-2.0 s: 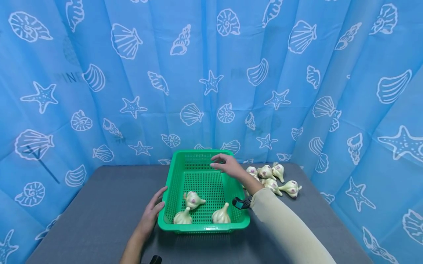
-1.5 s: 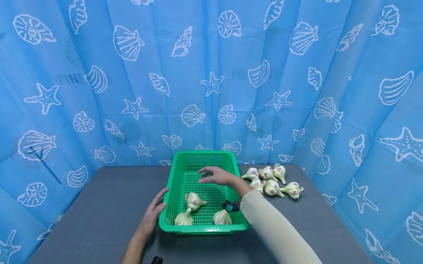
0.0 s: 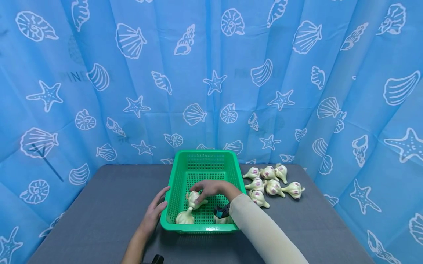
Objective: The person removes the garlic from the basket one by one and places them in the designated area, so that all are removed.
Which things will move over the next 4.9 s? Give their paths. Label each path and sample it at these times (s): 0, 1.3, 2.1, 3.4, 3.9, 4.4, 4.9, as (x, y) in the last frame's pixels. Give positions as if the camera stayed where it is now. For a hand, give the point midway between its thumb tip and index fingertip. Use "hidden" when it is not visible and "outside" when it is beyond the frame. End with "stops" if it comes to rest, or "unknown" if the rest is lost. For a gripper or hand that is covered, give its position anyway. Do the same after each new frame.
white garlic bulb: (195, 200) (194, 202) (193, 200) (212, 182) (225, 170) (240, 171) (255, 174)
right hand: (196, 197) (195, 202) (194, 200) (211, 181) (226, 169) (242, 168) (257, 172)

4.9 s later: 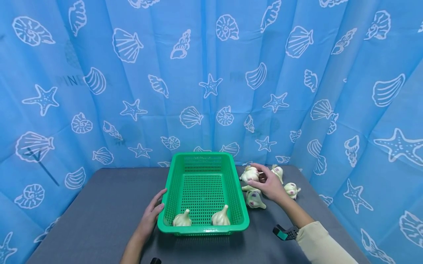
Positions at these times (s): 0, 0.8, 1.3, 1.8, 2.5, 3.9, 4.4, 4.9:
white garlic bulb: (251, 175) (266, 189) (270, 198) (273, 203) stops
right hand: (253, 174) (269, 186) (274, 195) (276, 199) (278, 199) (256, 175) (241, 173) (223, 178)

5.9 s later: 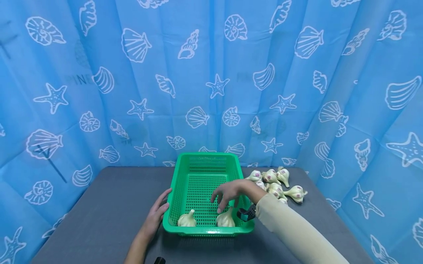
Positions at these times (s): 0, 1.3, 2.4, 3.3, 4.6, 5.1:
white garlic bulb: (225, 219) (222, 220) (221, 201) (237, 177) (274, 170) (285, 180)
right hand: (218, 208) (217, 222) (222, 200) (240, 174) (277, 165) (289, 175)

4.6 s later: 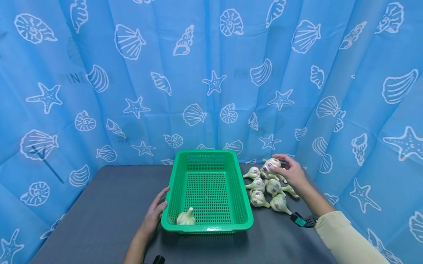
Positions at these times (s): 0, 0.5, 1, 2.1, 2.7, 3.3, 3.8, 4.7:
white garlic bulb: (272, 166) (283, 176) (292, 189) (297, 204) stops
right hand: (275, 162) (287, 171) (296, 184) (299, 199) (300, 202) (302, 201) (305, 188) (283, 164)

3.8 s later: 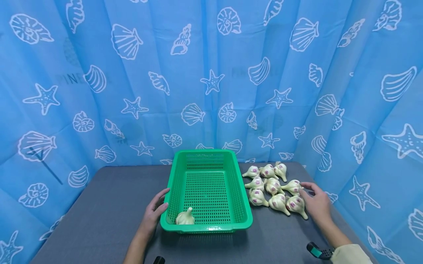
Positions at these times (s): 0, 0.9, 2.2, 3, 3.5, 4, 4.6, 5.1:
right hand: (304, 186) (282, 163) (239, 151) (214, 167) (201, 183) (194, 202) (187, 213) (186, 218)

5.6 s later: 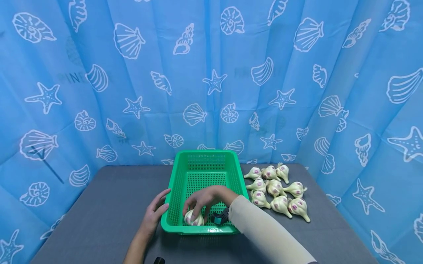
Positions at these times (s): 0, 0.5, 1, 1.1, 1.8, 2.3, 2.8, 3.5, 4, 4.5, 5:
white garlic bulb: (194, 218) (200, 206) (207, 192) (209, 191) (224, 174) (235, 168) (249, 174) (258, 189) (262, 199) (262, 212) (262, 216)
right hand: (192, 218) (198, 205) (206, 192) (208, 190) (224, 171) (236, 164) (251, 170) (260, 183) (265, 195) (262, 208) (263, 214)

